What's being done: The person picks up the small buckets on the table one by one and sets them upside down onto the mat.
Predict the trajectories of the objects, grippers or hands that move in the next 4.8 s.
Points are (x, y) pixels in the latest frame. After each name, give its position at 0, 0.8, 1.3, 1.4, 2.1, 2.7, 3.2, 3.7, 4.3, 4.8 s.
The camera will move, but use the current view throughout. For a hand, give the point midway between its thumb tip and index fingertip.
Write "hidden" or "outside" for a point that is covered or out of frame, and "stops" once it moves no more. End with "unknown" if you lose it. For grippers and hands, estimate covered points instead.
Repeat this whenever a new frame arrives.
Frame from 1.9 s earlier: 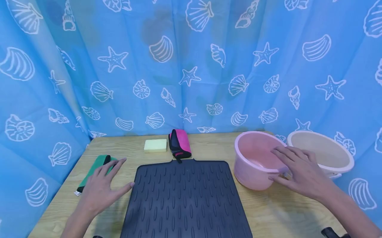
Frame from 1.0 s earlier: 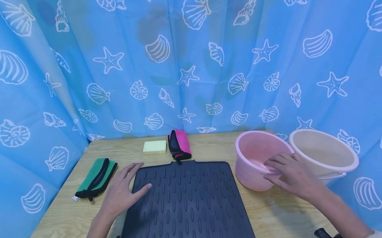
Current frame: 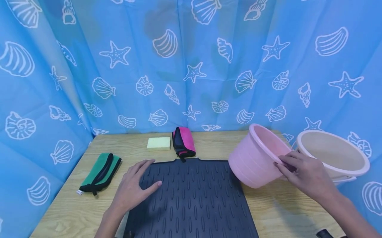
pink plastic bucket: (260, 157) (244, 151) (239, 150) (237, 150) (230, 149) (222, 149) (213, 151) (201, 152) (199, 155) (179, 153)
right hand: (275, 161) (269, 153) (264, 151) (264, 150) (258, 151) (250, 151) (241, 152) (228, 155) (222, 156) (221, 157)

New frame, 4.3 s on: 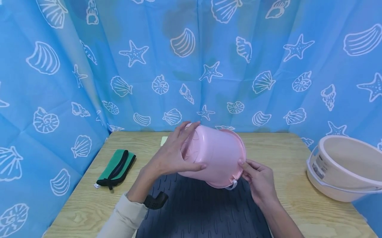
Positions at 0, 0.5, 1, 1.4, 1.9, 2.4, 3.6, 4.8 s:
pink plastic bucket: (215, 156) (198, 153) (184, 152) (173, 153) (161, 151) (146, 154) (157, 153) (173, 162)
left hand: (204, 142) (188, 140) (173, 140) (161, 140) (151, 138) (141, 139) (157, 140) (178, 149)
right hand: (239, 158) (237, 160) (239, 177) (239, 189) (240, 200) (243, 210) (244, 220) (244, 221)

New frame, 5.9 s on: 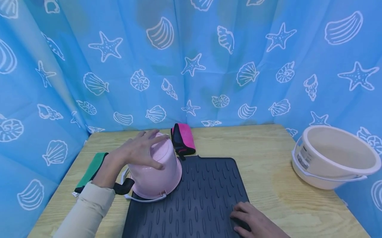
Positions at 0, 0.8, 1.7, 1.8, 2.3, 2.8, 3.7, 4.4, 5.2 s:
left hand: (170, 150) (165, 146) (185, 177) (187, 179) (193, 192) (195, 203) (196, 219) stops
right hand: (232, 218) (231, 218) (232, 218) (232, 218) (231, 218) (231, 218) (233, 217) (276, 176) (322, 162)

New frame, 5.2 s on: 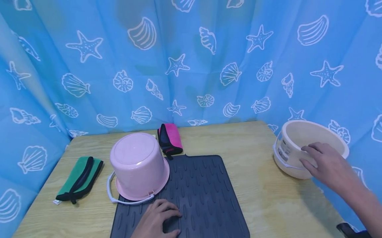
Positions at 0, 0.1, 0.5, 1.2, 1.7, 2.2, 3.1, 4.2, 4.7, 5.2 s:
beige plastic bucket: (307, 148) (307, 148) (308, 149) (304, 148) (283, 144) (267, 143) (245, 145) (230, 144) (225, 144) (222, 144)
left hand: (186, 218) (186, 218) (186, 219) (185, 218) (185, 219) (185, 218) (184, 218) (184, 219) (184, 217) (190, 173)
right hand: (298, 153) (299, 153) (313, 158) (317, 158) (303, 152) (286, 150) (270, 152) (255, 149) (250, 149) (248, 148)

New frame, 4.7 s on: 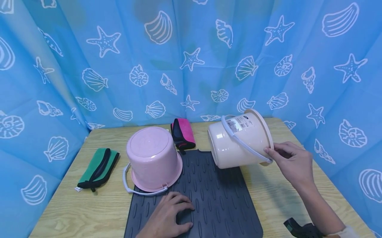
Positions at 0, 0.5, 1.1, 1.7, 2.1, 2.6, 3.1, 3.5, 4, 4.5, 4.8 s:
beige plastic bucket: (241, 140) (237, 140) (234, 141) (231, 141) (227, 142) (224, 142) (219, 142) (218, 144) (216, 146) (214, 146) (213, 146)
left hand: (197, 212) (204, 169) (213, 138) (214, 136) (211, 134) (210, 132) (208, 131) (207, 132) (208, 133) stops
right hand: (267, 146) (265, 145) (260, 146) (257, 147) (253, 148) (254, 155) (251, 181) (242, 199) (236, 212) (236, 218) (234, 218)

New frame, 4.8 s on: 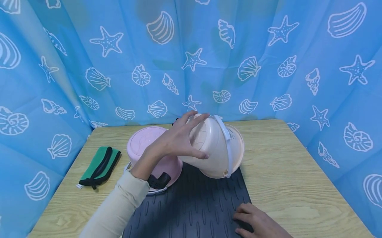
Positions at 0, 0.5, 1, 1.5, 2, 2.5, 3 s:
beige plastic bucket: (213, 147) (210, 148) (209, 152) (211, 154) (212, 155) stops
left hand: (210, 133) (211, 136) (215, 137) (223, 139) (225, 140) (226, 140) (230, 143)

